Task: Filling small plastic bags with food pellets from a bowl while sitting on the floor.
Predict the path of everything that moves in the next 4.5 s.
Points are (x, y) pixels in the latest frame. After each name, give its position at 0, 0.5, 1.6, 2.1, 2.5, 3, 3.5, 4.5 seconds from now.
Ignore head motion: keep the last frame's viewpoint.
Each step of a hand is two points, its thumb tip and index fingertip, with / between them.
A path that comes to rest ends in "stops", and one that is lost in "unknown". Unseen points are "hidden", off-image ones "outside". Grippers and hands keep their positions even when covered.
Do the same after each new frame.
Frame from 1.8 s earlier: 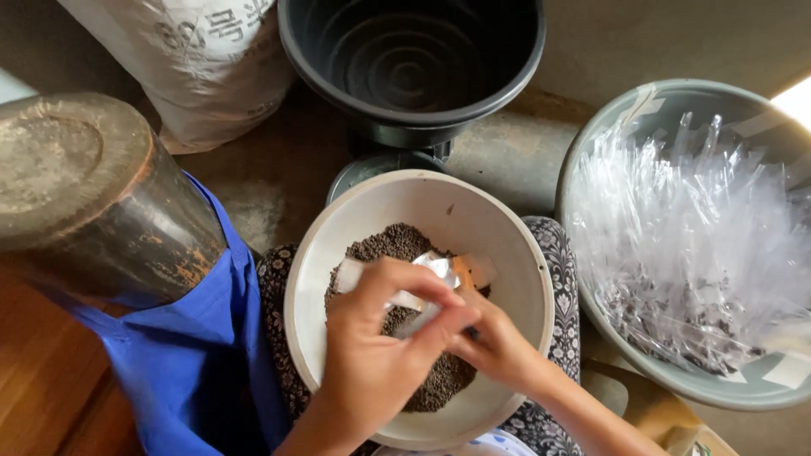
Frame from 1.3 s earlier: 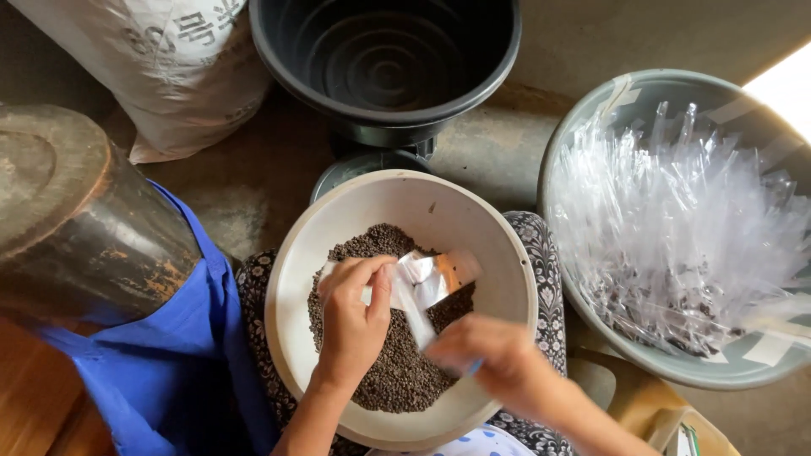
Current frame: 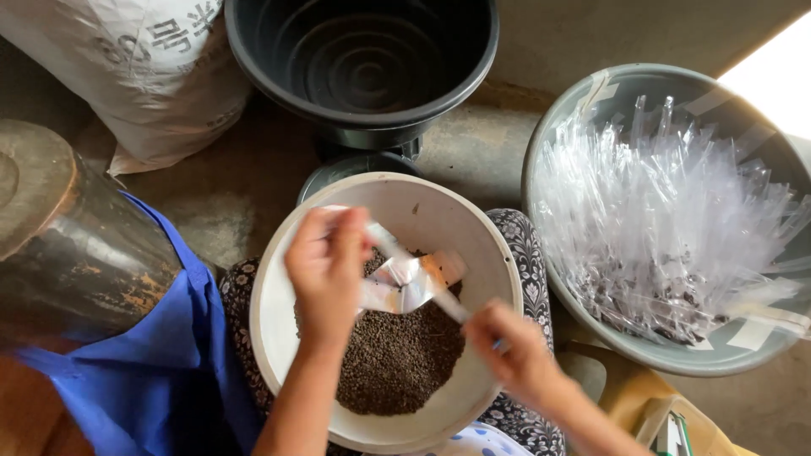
small blue spoon: (499, 345) (614, 258) (430, 318) (445, 327) (446, 310) (447, 292) (447, 277) (583, 288)
narrow clear plastic bag: (416, 272) (611, 217) hidden hidden hidden hidden hidden hidden
narrow clear plastic bag: hidden hidden (324, 419) (407, 380) (378, 319) (375, 291) (433, 259) (486, 231)
stack of flat empty plastic bags: (395, 289) (364, 296) (353, 302) stops
left hand: (360, 216)/(365, 224) (445, 280)/(451, 271) (381, 437)/(330, 423) (446, 383)/(419, 358) (412, 323)/(375, 303) (366, 277)/(381, 278) (424, 295)/(435, 316) (377, 252)/(373, 229)
right hand: (471, 335)/(468, 340) (603, 255)/(599, 249) (429, 330)/(426, 337) (444, 308)/(442, 327) (400, 359)/(389, 341) (439, 331)/(422, 352) (431, 261)/(431, 277) (571, 281)/(562, 276)

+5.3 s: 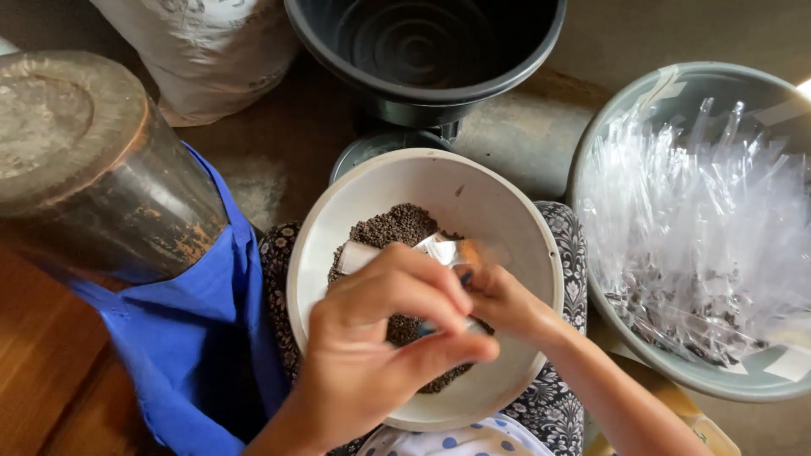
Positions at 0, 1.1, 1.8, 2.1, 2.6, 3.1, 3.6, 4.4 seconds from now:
small blue spoon: (465, 281) (490, 326) (493, 265) (477, 303) (498, 305) (610, 294) (565, 285) (493, 300)
narrow clear plastic bag: (456, 329) (441, 301) (473, 279) (452, 295) (461, 295) (531, 224) hidden hidden
narrow clear plastic bag: hidden hidden hidden hidden hidden hidden (486, 257) (425, 350)
left hand: (488, 358)/(455, 333) (500, 307)/(479, 272) (459, 306)/(480, 306) (448, 287)/(446, 275) (461, 278)/(464, 286) (480, 199)/(478, 191) (484, 264)/(481, 261) (475, 366)/(458, 344)
right hand: (457, 307)/(449, 303) (454, 329)/(444, 289) (479, 273)/(475, 279) (453, 317)/(450, 311) (467, 300)/(460, 294) (578, 275)/(582, 273) (581, 261)/(561, 257) (492, 280)/(485, 306)

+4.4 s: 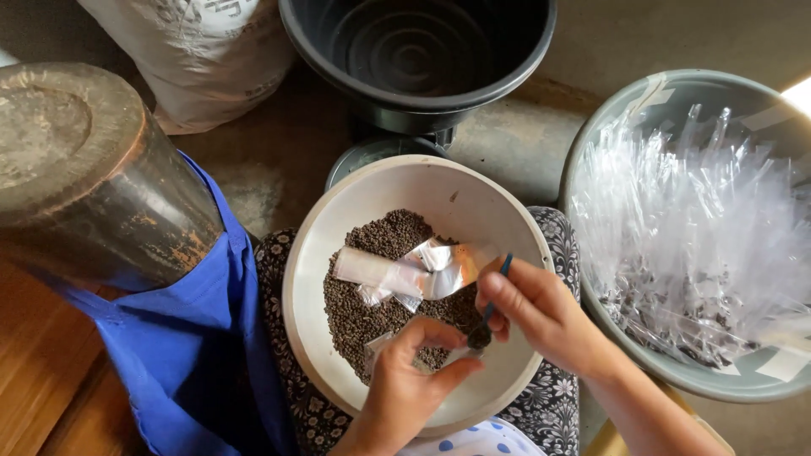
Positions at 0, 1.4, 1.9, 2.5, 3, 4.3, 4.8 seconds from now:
small blue spoon: (492, 301) (497, 268) (500, 293) (511, 339) (658, 270) hidden (486, 293)
narrow clear plastic bag: (424, 352) (477, 286) (470, 292) (437, 245) (637, 240) hidden hidden
narrow clear plastic bag: hidden hidden hidden hidden hidden (470, 343) (447, 367)
left hand: (474, 368)/(457, 346) (472, 313)/(481, 299) (466, 315)/(459, 304) (396, 183)/(400, 185) (481, 276)/(482, 270) (487, 372)/(462, 363) (462, 364)/(438, 359)
right hand: (490, 282)/(484, 307) (481, 269)/(473, 274) (482, 289)/(475, 281) (480, 326)/(476, 331) (646, 263)/(624, 264) (458, 317)/(462, 314) (492, 270)/(479, 290)

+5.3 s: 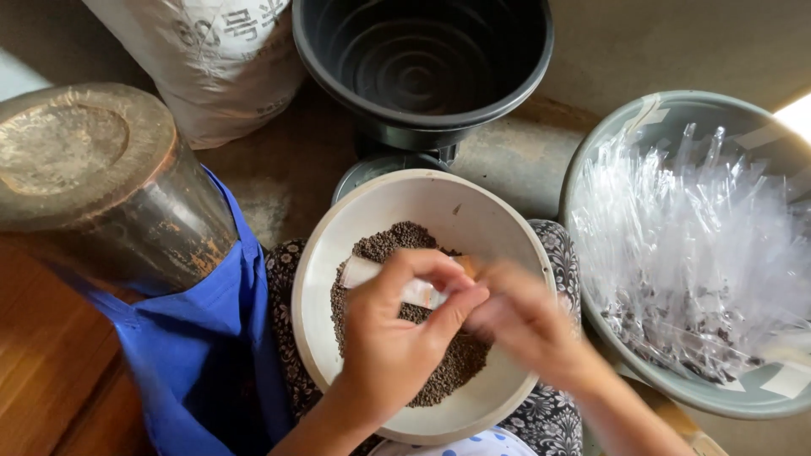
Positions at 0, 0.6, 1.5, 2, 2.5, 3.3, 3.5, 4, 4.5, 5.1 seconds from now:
small blue spoon: (523, 284) (578, 267) (501, 302) (503, 296) (578, 317) (542, 279) (541, 281) (519, 286) (493, 293) (467, 324)
narrow clear plastic bag: (437, 298) (486, 273) (465, 306) (472, 291) (493, 240) hidden hidden hidden hidden hidden
narrow clear plastic bag: hidden hidden hidden hidden hidden hidden hidden (440, 287) (442, 342) (432, 297)
left hand: (481, 296)/(458, 271) (456, 282)/(454, 285) (472, 309)/(471, 299) (470, 283)/(476, 296) (435, 180)/(444, 195) (463, 275)/(445, 269) (445, 244)/(445, 247) (492, 312)/(465, 299) (468, 355)/(449, 342) (478, 291)/(453, 267)
right hand: (485, 315)/(466, 300) (551, 259)/(545, 269) (476, 311)/(475, 306) (479, 293)/(472, 262) (551, 313)/(545, 297) (550, 260)/(528, 268) (550, 261)/(527, 271) (457, 292)/(451, 291) (498, 264)/(484, 288) (441, 334)/(436, 297)

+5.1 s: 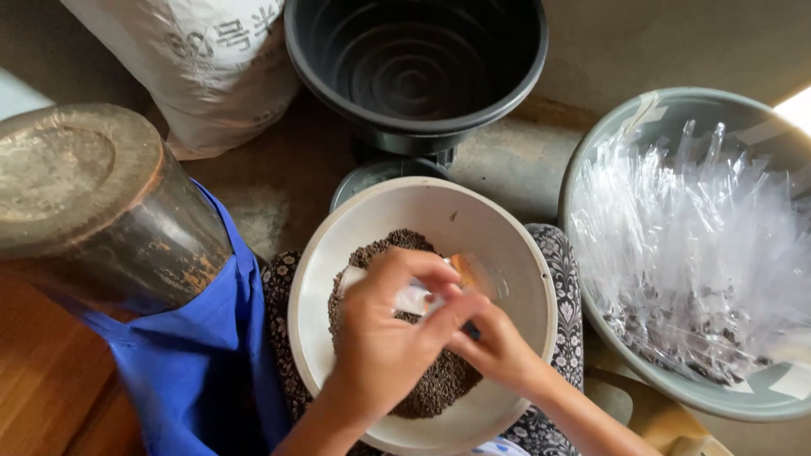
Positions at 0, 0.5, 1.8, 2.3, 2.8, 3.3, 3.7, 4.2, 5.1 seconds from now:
small blue spoon: (470, 329) (477, 373) (525, 343) (603, 277) (601, 252) (506, 306) (442, 293) (486, 306) hidden
narrow clear plastic bag: (433, 304) (435, 306) (437, 272) (575, 238) hidden hidden hidden hidden hidden
narrow clear plastic bag: hidden hidden hidden hidden hidden (448, 276) (398, 339) (452, 359) (450, 282)
stack of flat empty plastic bags: (412, 289) (412, 289) (412, 289) (406, 280) (404, 276) (395, 279) stops
left hand: (479, 300)/(453, 276) (418, 277)/(428, 255) (382, 222)/(386, 222) (396, 249)/(401, 241) (470, 313)/(475, 304) (453, 280)/(458, 270) (412, 365)/(379, 341) (476, 371)/(455, 345) (416, 275)/(421, 272)
right hand: (443, 340)/(437, 303) (497, 375)/(443, 354) (500, 335)/(496, 337) (587, 279)/(587, 263) (582, 252)/(601, 238) (511, 281)/(491, 265) (440, 309)/(434, 306) (483, 283)/(480, 309) (509, 316)/(491, 304)

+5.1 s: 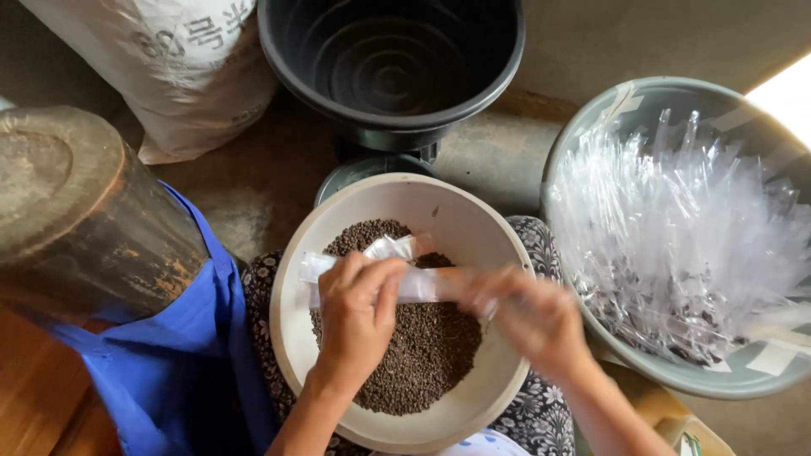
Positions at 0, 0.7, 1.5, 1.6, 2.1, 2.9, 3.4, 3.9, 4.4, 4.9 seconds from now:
small blue spoon: hidden (480, 300) (617, 270) (630, 267) (494, 297) (431, 313) (449, 294) (534, 267) (515, 301) (568, 242)
narrow clear plastic bag: (437, 281) (447, 305) (503, 221) (597, 199) hidden hidden hidden hidden hidden hidden
narrow clear plastic bag: hidden hidden hidden hidden (452, 280) (449, 296) (391, 349) (453, 335) (443, 312) (470, 278)
left hand: (403, 275)/(407, 272) (453, 322)/(445, 299) (424, 208)/(431, 207) (468, 265)/(464, 269) (459, 281)/(462, 279) (467, 311)/(474, 302) (425, 357)/(384, 342) (468, 328)/(452, 313) (486, 325)/(481, 297) (446, 299)/(455, 313)
right hand: (497, 314)/(478, 303) (455, 303)/(454, 300) (555, 281)/(547, 277) (611, 256)/(614, 257) (502, 277)/(491, 250) (457, 310)/(451, 311) (439, 303)/(442, 323) (537, 264)/(515, 269) (478, 290)/(470, 294) (536, 235)/(532, 239)

